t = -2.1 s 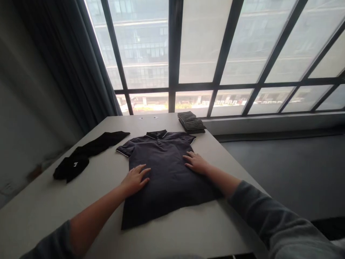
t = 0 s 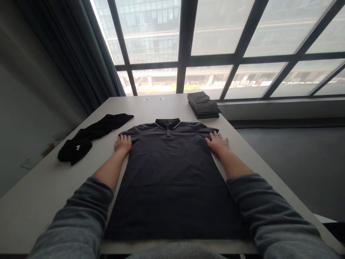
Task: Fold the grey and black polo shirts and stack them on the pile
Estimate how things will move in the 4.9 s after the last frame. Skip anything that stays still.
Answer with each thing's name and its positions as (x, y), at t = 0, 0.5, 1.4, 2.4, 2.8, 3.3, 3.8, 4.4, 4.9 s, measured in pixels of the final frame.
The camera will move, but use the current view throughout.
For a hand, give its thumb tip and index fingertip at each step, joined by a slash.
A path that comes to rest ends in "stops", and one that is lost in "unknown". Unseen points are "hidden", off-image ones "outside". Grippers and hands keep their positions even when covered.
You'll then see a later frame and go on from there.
left hand: (129, 137)/(125, 135) (126, 139)/(120, 135) (141, 133)/(139, 128) (157, 126)/(149, 123) (129, 134)/(123, 131) (123, 131)/(121, 132) (142, 124)/(142, 123) (149, 134)/(143, 131) (149, 128)/(142, 125)
right hand: (206, 137)/(211, 132) (208, 137)/(213, 132) (199, 132)/(203, 128) (173, 125)/(177, 120) stops

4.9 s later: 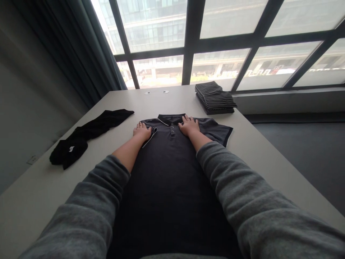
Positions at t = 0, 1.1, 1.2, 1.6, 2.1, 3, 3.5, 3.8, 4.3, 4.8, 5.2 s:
dark grey polo shirt: (170, 170) (171, 169) (170, 169) (170, 170) (169, 170) (163, 169) (163, 168) (163, 169) (163, 169) (164, 171) (174, 170)
left hand: (150, 126)/(143, 122) (144, 120)/(138, 118) (141, 123)/(136, 119) (132, 149)/(128, 141) (136, 148)/(138, 140) (129, 143)/(130, 144) (126, 141)/(127, 142) (140, 145)/(141, 137) (144, 151)/(144, 141) (141, 145)/(139, 138) (137, 143)/(132, 138)

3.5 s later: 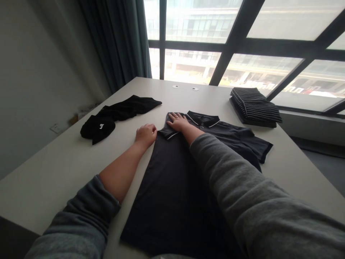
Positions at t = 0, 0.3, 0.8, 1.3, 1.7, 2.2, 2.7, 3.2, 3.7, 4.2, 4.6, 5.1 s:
dark grey polo shirt: (187, 167) (186, 167) (187, 167) (188, 170) (198, 171) (199, 173) (202, 171) (202, 168) (202, 167) (207, 170) (207, 172) (203, 169)
left hand: (156, 130)/(156, 131) (170, 138)/(170, 130) (173, 145)/(173, 135) (170, 138)/(168, 130) (167, 135)/(161, 129) (175, 137)/(171, 128) (226, 128)/(223, 125) (226, 125)/(222, 119) (231, 138)/(231, 130) (200, 206)/(214, 192) (226, 204)/(231, 191) (262, 176)/(256, 160)
right hand: (166, 122)/(169, 114) (167, 121)/(169, 114) (167, 121)/(169, 114) (177, 119)/(178, 113) (245, 136)/(247, 130) (260, 144)/(266, 140) (257, 148)/(262, 142) (265, 148)/(267, 142) (263, 147)/(263, 142) (264, 147)/(264, 142) (266, 146)/(260, 140) (265, 145)/(256, 139)

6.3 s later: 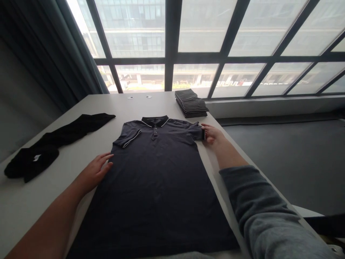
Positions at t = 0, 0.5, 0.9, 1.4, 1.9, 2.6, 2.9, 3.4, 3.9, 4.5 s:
left hand: (111, 164)/(113, 157) (116, 166)/(118, 158) (116, 167)/(118, 158) (117, 167)/(118, 158) (163, 139)/(163, 138) (184, 124)/(184, 120) (182, 125)/(182, 122) (182, 126)/(181, 121) (176, 123)/(173, 118) (187, 125)/(188, 122)
right hand: (198, 129)/(199, 125) (186, 132)/(181, 124) (185, 142)/(181, 136) (183, 133)/(181, 132) (193, 140)/(191, 136) (197, 140)/(195, 138) (196, 137)/(195, 134) (198, 139)/(194, 138) (194, 139)/(192, 139) (196, 138)/(197, 135)

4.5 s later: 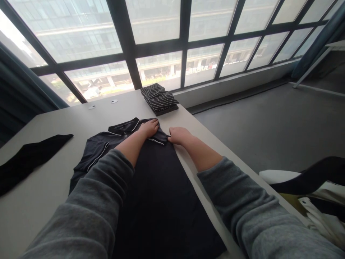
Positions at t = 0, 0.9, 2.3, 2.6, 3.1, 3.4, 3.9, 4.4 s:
dark grey polo shirt: (137, 178) (137, 178) (130, 188) (125, 192) (120, 200) (119, 202) (116, 204) (112, 202)
left hand: (158, 125)/(160, 121) (138, 150)/(137, 140) (85, 239)/(93, 212) (84, 243)/(93, 217) outside/(100, 238) outside outside outside
right hand: (169, 138)/(170, 133) (154, 149)/(152, 136) (143, 142)/(145, 132) (136, 168)/(134, 155) outside/(131, 253) outside outside (70, 165)/(75, 156)

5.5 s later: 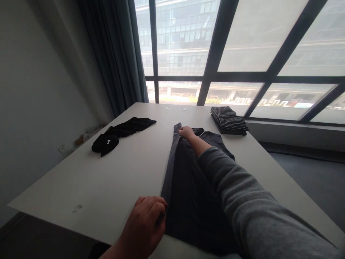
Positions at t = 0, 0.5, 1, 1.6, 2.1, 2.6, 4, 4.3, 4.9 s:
left hand: (158, 213)/(163, 217) (181, 232)/(184, 230) (173, 214)/(179, 193) (168, 229)/(180, 221) (186, 179)/(185, 165) (182, 223)/(189, 198) (273, 247)/(273, 245) (277, 254)/(276, 252) (222, 225)/(222, 227)
right hand: (180, 131)/(179, 132) (184, 138)/(185, 136) (174, 133)/(175, 130) (175, 130)/(175, 126) (173, 144)/(173, 137) (172, 134)/(174, 129) (220, 139)/(216, 135) (220, 136)/(217, 135) (206, 125)/(204, 125)

